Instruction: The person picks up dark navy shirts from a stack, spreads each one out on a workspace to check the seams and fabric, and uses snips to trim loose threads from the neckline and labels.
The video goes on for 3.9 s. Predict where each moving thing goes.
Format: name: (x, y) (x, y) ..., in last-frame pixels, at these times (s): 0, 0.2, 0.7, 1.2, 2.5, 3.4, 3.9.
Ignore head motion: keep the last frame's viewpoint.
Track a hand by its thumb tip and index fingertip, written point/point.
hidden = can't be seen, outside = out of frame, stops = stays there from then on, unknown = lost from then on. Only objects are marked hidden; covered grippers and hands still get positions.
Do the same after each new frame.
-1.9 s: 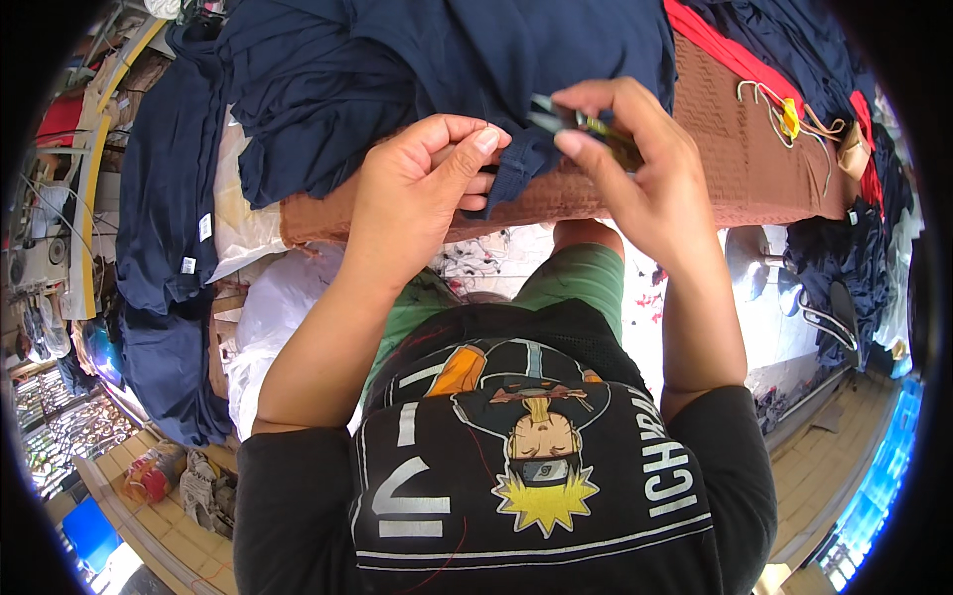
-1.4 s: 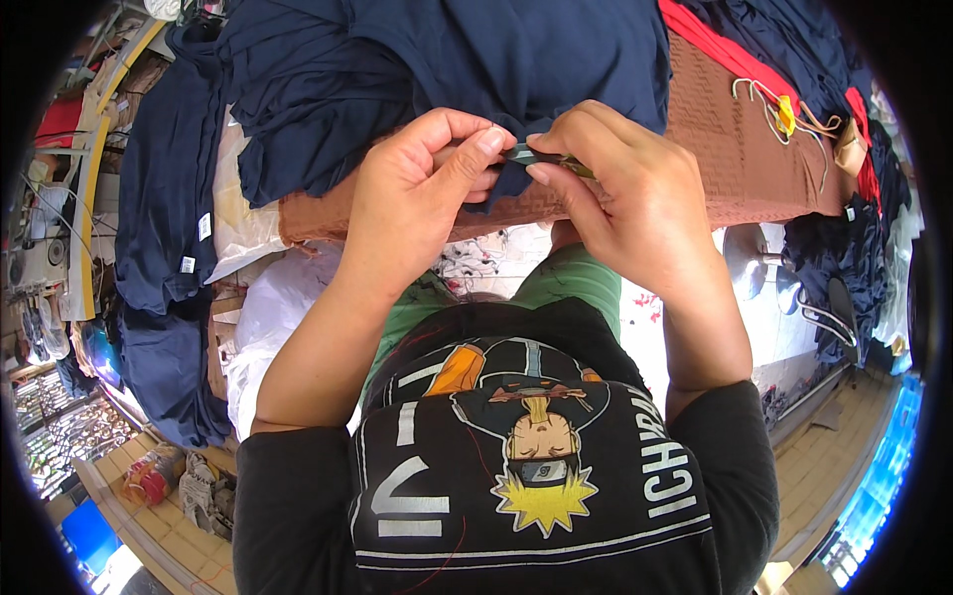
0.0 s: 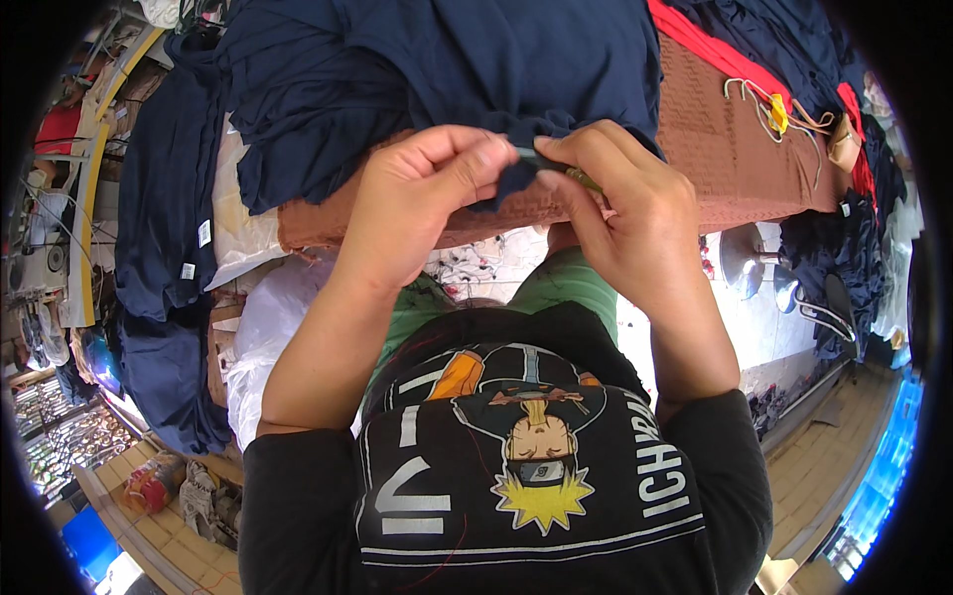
yellow-green thread snips: (557, 165) (635, 150) (696, 185) (755, 229) (648, 117) hidden hidden
dark navy shirt: (521, 62) (513, 104) (513, 104) (513, 104) (503, 21) (511, 4) outside
left hand: (502, 170)/(513, 166) (372, 233)/(403, 197) outside/(550, 594) (641, 555)/(683, 514) (758, 534)/(756, 516) unknown
right hand: (557, 172)/(561, 150) (614, 164)/(624, 138) (802, 532)/(771, 548) (757, 283)/(717, 247) (618, 115)/(611, 120) (798, 59)/(782, 59) unknown

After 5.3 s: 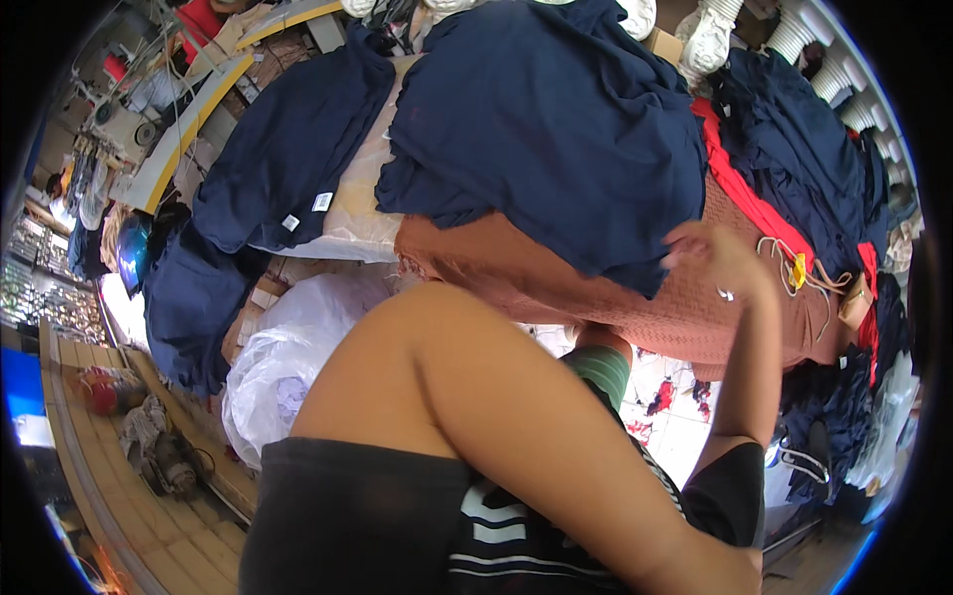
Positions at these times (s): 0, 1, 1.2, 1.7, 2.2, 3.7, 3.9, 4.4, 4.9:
dark navy shirt: (558, 134) (605, 157) (618, 178) (595, 194) (576, 182) (222, 265) (183, 280) (189, 290) (189, 290)
left hand: outside (447, 79)/(474, 86) (368, 92)/(414, 86) (559, 160)/(536, 124) (434, 139)/(448, 181) (47, 340)/(54, 328) (53, 359)/(54, 364) (202, 401)/(203, 403) (400, 258)/(397, 247)
right hand: (670, 271)/(671, 239) (809, 237)/(799, 220) (849, 284)/(836, 263) (676, 299)/(676, 287) (692, 278)/(694, 265) outside (168, 76)/(172, 70) (216, 236)/(213, 223) (273, 477)/(199, 432)

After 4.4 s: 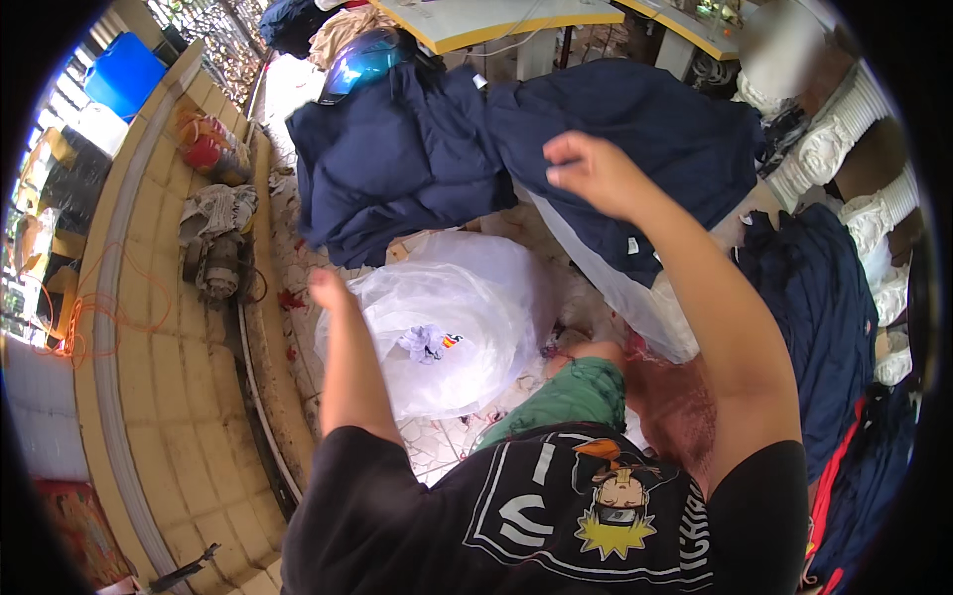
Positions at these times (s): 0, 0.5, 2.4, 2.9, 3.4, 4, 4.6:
dark navy shirt: (812, 305) (812, 305) (845, 407) (879, 466) (843, 331) (824, 343) (822, 385)
left hand: (325, 263)/(322, 263) (655, 343)/(654, 328) (862, 388)/(870, 373) unknown
right hand: (549, 177)/(548, 156) (524, 537)/(489, 471) (818, 498)/(821, 490) (905, 394)/(907, 388) (869, 350)/(878, 332) (860, 395)/(862, 401) (821, 487)/(828, 476)

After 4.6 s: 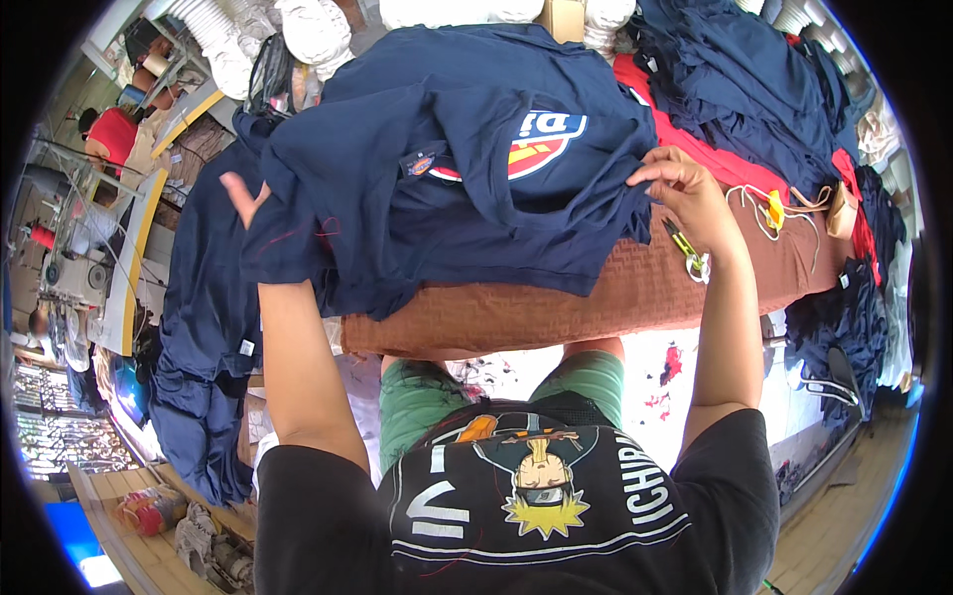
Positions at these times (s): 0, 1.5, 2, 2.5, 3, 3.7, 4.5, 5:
yellow-green thread snips: (683, 245) (683, 245) (683, 245) (698, 239) (663, 264) (649, 281) (533, 262) (524, 282)
dark navy shirt: (454, 178) (229, 41) (520, 271) (517, 258) (485, 267) (500, 266) (503, 248) (502, 252)
left hand: (263, 161)/(298, 140) (140, 41)/(170, 33) (392, 250)/(368, 223) (530, 343)/(547, 318) (438, 353)/(432, 306) (382, 348)/(393, 333) (498, 278)/(487, 261) (483, 259)/(481, 258)

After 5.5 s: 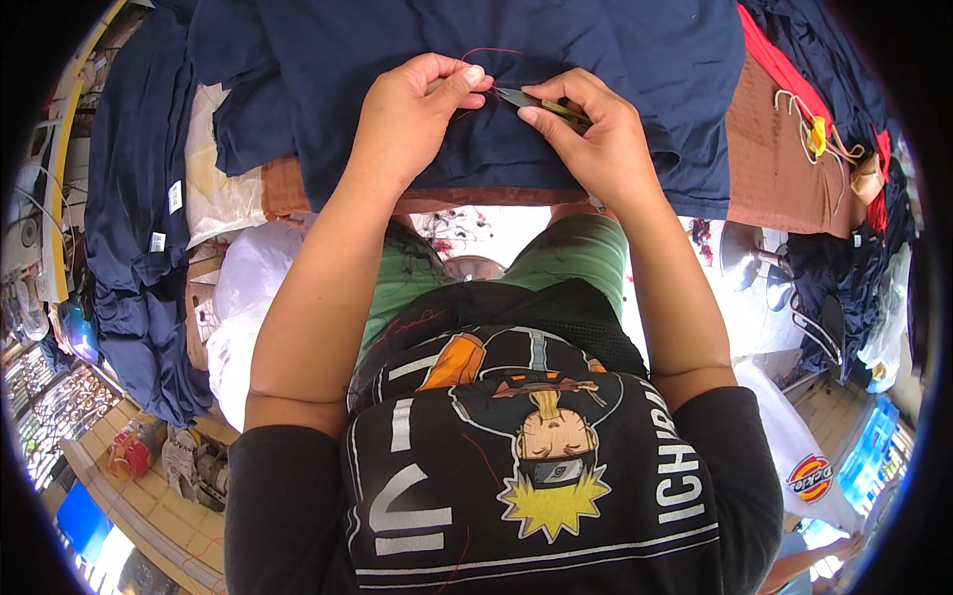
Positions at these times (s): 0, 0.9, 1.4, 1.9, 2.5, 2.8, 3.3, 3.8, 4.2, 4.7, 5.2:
yellow-green thread snips: (542, 104) (584, 148) (493, 139) (493, 148) (491, 152) (489, 150) (486, 149) (528, 137) (592, 148) (760, 149) (473, 91)
dark navy shirt: (499, 74) (506, 75) (499, 71) (491, 76) (491, 76) (490, 76) (489, 74) (477, 91) (498, 80) (494, 85) (465, 52)
left hand: (480, 68)/(480, 77) (445, 164)/(442, 139) (445, 145)/(435, 136) (438, 142)/(438, 142) (432, 150)/(435, 142) (431, 150)/(435, 143) (434, 150)/(437, 143) (389, 169)/(360, 221) (419, 154)/(420, 134) (268, 157)/(278, 149) (402, 141)/(405, 115)
right hand: (523, 111)/(536, 97) (541, 151)/(561, 109) (474, 146)/(479, 124) (487, 151)/(483, 138) (488, 157)/(485, 142) (486, 151)/(481, 135) (479, 156)/(475, 138) (521, 140)/(511, 111) (549, 167)/(558, 113) (686, 140)/(688, 129) (498, 100)/(496, 65)

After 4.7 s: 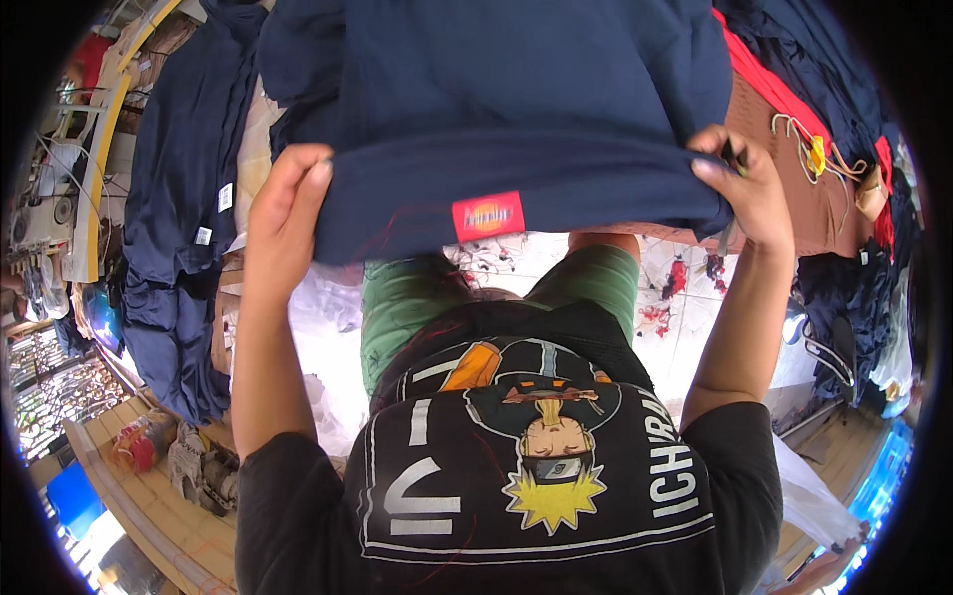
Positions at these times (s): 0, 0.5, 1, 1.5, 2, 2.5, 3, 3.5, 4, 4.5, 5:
yellow-green thread snips: (730, 158) (508, 127) (478, 150) (489, 155) (489, 159) (550, 95) (677, 100) (791, 114) (722, 162) (664, 201) (662, 205)
dark navy shirt: (514, 119) (492, 92) (495, 98) (506, 105) (512, 103) (490, 111) (503, 112) (544, 87) (483, 60) (497, 84) (508, 86)
left hand: (327, 166)/(334, 161) (438, 166)/(441, 144) (437, 147)/(431, 139) (464, 182)/(457, 161) (438, 154)/(438, 157) (223, 260)/(225, 243) (334, 256)/(329, 234) (451, 124)/(457, 84) (195, 31)/(184, 18) (583, 194)/(631, 188) (526, 210)/(522, 189)
right hand: (677, 164)/(680, 154) (518, 133)/(517, 103) (481, 156)/(475, 143) (490, 161)/(486, 146) (489, 168)/(483, 152) (550, 107)/(539, 85) (680, 117)/(676, 82) (795, 138)/(797, 103) (804, 98)/(804, 68) (653, 198)/(649, 181) (648, 204)/(647, 184)

